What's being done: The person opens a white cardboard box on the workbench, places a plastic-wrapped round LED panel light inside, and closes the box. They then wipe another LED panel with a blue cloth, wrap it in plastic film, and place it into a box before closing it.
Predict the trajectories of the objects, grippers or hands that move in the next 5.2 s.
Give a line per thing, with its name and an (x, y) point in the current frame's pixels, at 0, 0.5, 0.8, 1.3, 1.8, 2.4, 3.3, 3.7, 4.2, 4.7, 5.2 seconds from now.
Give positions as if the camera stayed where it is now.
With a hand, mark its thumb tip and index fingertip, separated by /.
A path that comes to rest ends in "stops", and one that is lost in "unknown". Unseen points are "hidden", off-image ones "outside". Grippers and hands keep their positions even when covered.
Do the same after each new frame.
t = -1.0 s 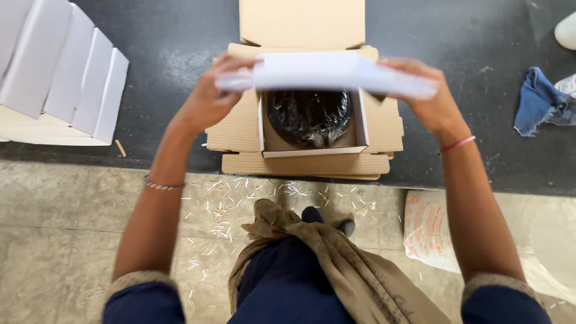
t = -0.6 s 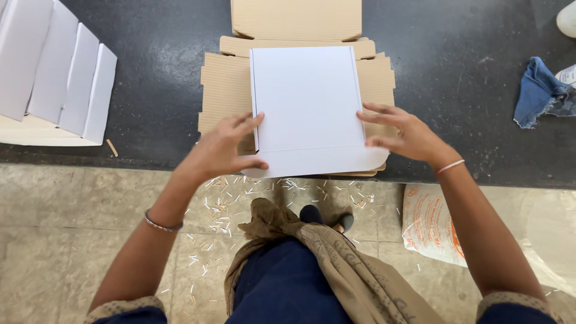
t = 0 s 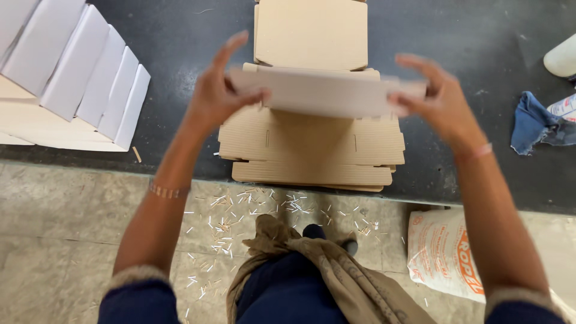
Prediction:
white cardboard box: (322, 93) (325, 68) (326, 62) (328, 63) (324, 59) (331, 71) outside outside outside outside hidden
left hand: (265, 98)/(242, 48) (266, 19)/(265, 14) outside outside (275, 17)/(273, 7) (296, 76)/(272, 42) (113, 141)/(42, 128) outside (9, 8)/outside outside (197, 117)/(192, 108)
right hand: (393, 101)/(400, 68) (409, 41)/(407, 28) (411, 13)/(410, 6) (409, 22)/(411, 8) (403, 50)/(412, 37) (428, 76)/(415, 77) outside outside outside outside (317, 94)/(341, 83)

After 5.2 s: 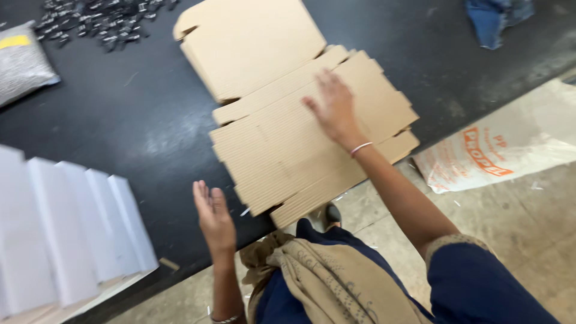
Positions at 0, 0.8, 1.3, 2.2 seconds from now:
stack of flat brown cardboard box blanks: (292, 108) (312, 97) (348, 64) (406, 20)
left hand: (213, 190)/(195, 183) (252, 167)/(224, 163) (300, 129)/(267, 123) outside
right hand: (304, 99)/(318, 75) (374, 99)/(385, 83) (420, 72)/(428, 61) (441, 51)/(446, 38)

